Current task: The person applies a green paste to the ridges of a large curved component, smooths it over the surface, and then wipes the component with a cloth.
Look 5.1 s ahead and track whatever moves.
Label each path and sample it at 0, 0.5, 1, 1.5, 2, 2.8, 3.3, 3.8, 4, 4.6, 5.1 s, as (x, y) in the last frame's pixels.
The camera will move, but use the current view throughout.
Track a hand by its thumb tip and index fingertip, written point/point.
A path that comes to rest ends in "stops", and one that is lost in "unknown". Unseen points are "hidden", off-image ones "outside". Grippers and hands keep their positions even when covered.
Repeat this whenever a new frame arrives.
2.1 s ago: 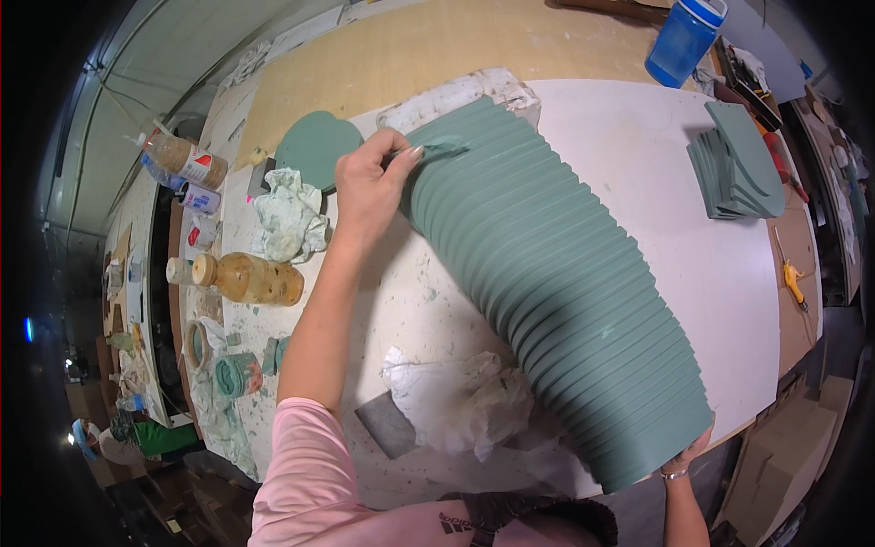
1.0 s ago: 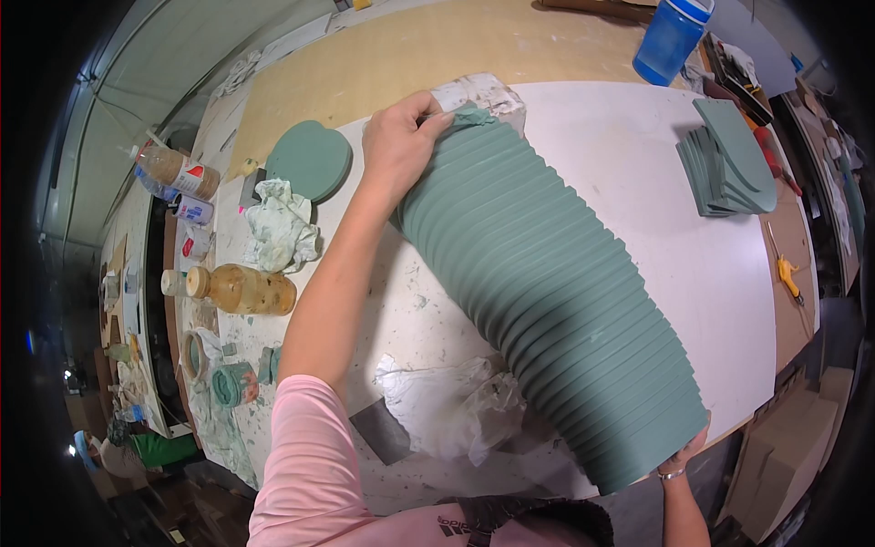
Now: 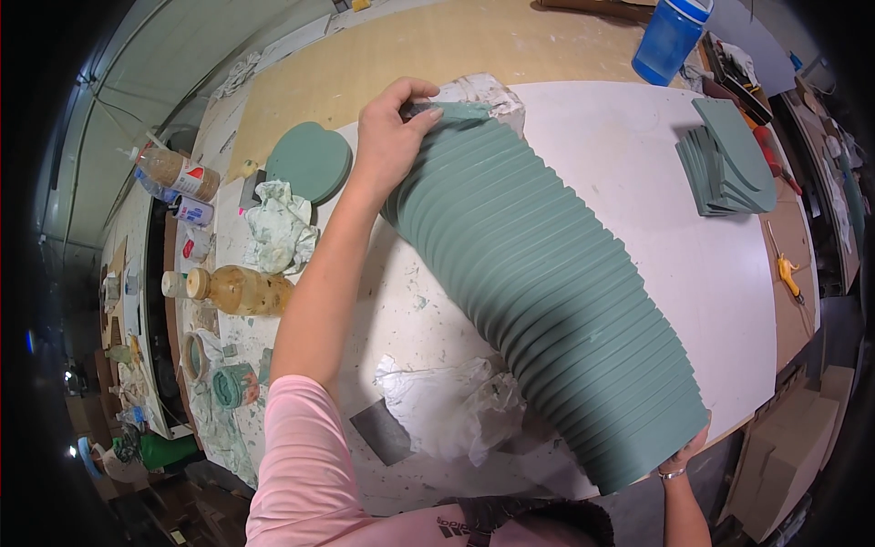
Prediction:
small putty knife coated in green paste: (450, 111) (463, 113) (462, 112) (483, 116) (468, 120) (507, 182) (500, 201) (502, 204) (503, 195) (494, 204) (486, 204)
left hand: (437, 108)/(432, 103) (448, 111)/(444, 104) (449, 113)/(445, 105) (467, 112)/(461, 104) (453, 119)/(447, 111) (484, 176)/(481, 165) (478, 198)/(475, 188) (481, 198)/(477, 189) (482, 192)/(478, 183) (471, 203)/(468, 196) (465, 203)/(461, 194)
right hand: (692, 420)/(687, 424) (694, 423)/(688, 423) (695, 425)/(685, 422) (690, 425)/(688, 425) (695, 426)/(688, 422) (691, 421)/(687, 423) (691, 435)/(688, 422) (693, 430)/(689, 423) (692, 434)/(689, 423) stops

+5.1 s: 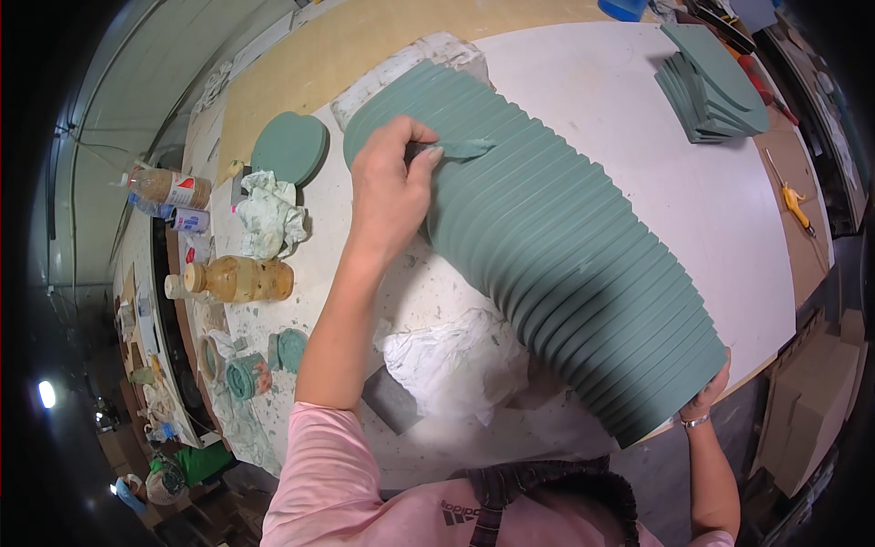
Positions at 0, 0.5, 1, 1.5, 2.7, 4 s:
small putty knife coated in green paste: (453, 149) (450, 167) (439, 177) (439, 182) (447, 178) (471, 189)
left hand: (432, 151)/(426, 143) (427, 169)/(421, 161) (430, 188)/(424, 168) (421, 190)/(418, 195) (427, 183)/(422, 183) (452, 197)/(458, 174)

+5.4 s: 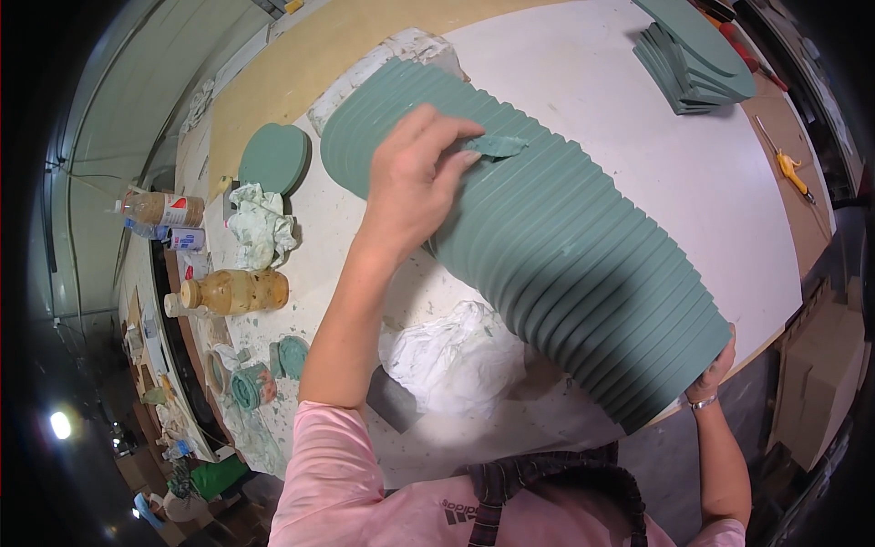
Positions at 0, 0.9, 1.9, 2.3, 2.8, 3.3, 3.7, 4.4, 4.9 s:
small putty knife coated in green paste: (487, 145) (456, 125) (406, 234) (422, 233) (438, 256) (436, 250) (407, 209) (377, 122) (330, 123)
left hand: (467, 155)/(474, 133) (444, 143)/(441, 118) (397, 246)/(393, 233) (412, 245)/(408, 232) (431, 266)/(424, 255) (427, 264)/(422, 256) (395, 223)/(390, 219) (365, 127)/(361, 129) (317, 129)/(316, 131)

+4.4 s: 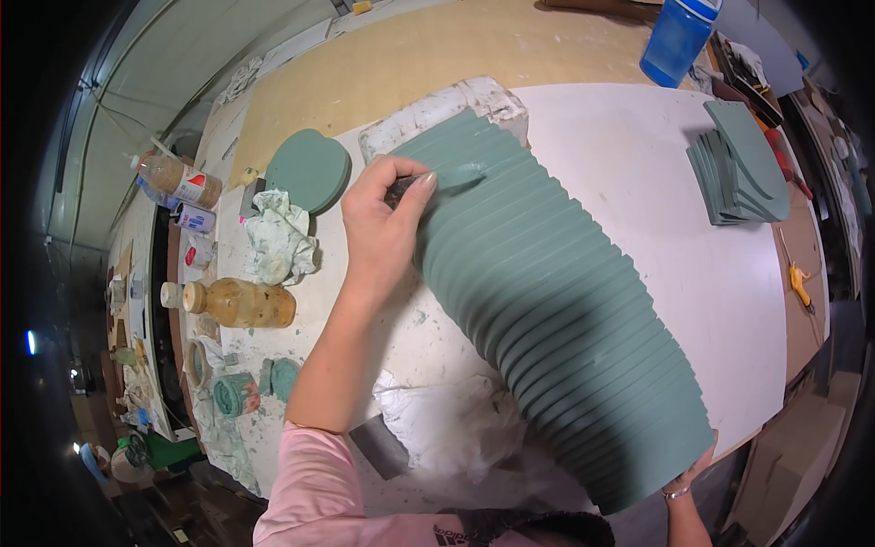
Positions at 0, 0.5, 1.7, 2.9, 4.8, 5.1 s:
small putty knife coated in green paste: (443, 179) (392, 163) (396, 200) (388, 215) (447, 180) (449, 178)
large curved ridged green component: (554, 304) hidden (565, 288) stops
left hand: (430, 182)/(424, 181) (376, 166)/(374, 167) (387, 202)/(384, 201) (378, 219)/(377, 218) (433, 180)/(428, 178) (434, 179)/(429, 178)

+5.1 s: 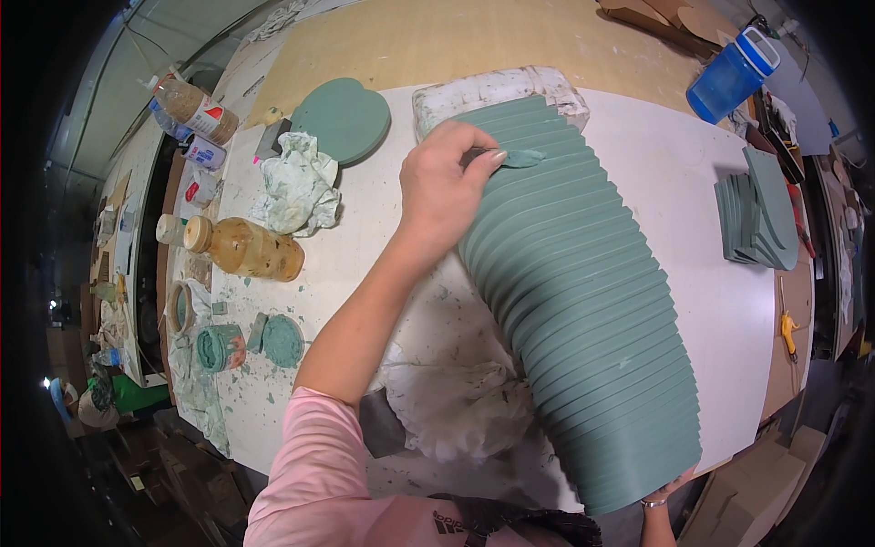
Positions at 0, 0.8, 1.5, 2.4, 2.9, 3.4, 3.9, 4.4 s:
small putty knife coated in green paste: (510, 157) (506, 154) (476, 170) (493, 111) (501, 107) (482, 108) (492, 114) (559, 114)
left hand: (494, 154)/(489, 152) (493, 151)/(488, 149) (460, 170)/(455, 167) (482, 108)/(475, 104) (488, 103)/(478, 101) (473, 107)/(466, 105) (482, 111)/(474, 108) (552, 105)/(544, 103)

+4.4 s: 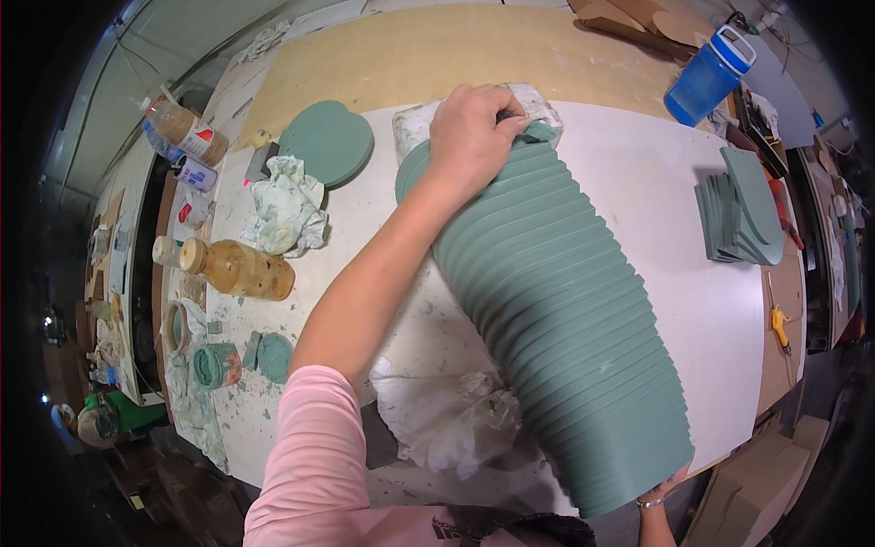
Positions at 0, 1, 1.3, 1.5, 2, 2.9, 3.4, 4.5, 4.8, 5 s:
small putty knife coated in green paste: (532, 130) (414, 114) (386, 156) (401, 160) (398, 161) (408, 152) (414, 154) (385, 188) (386, 180) (391, 172)
left hand: (524, 121)/(517, 120) (406, 117)/(403, 119) (379, 159)/(379, 158) (394, 160)/(394, 161) (391, 164)/(391, 163) (401, 157)/(397, 155) (405, 157)/(399, 155) (379, 192)/(378, 186) (378, 184)/(376, 179) (387, 176)/(386, 174)
right hand: (677, 449)/(670, 455) (678, 455)/(670, 451) (675, 457)/(673, 444) (676, 462)/(682, 443) (673, 458)/(680, 439) (677, 462)/(679, 439) (676, 462)/(677, 440) (676, 459)/(685, 437) stops

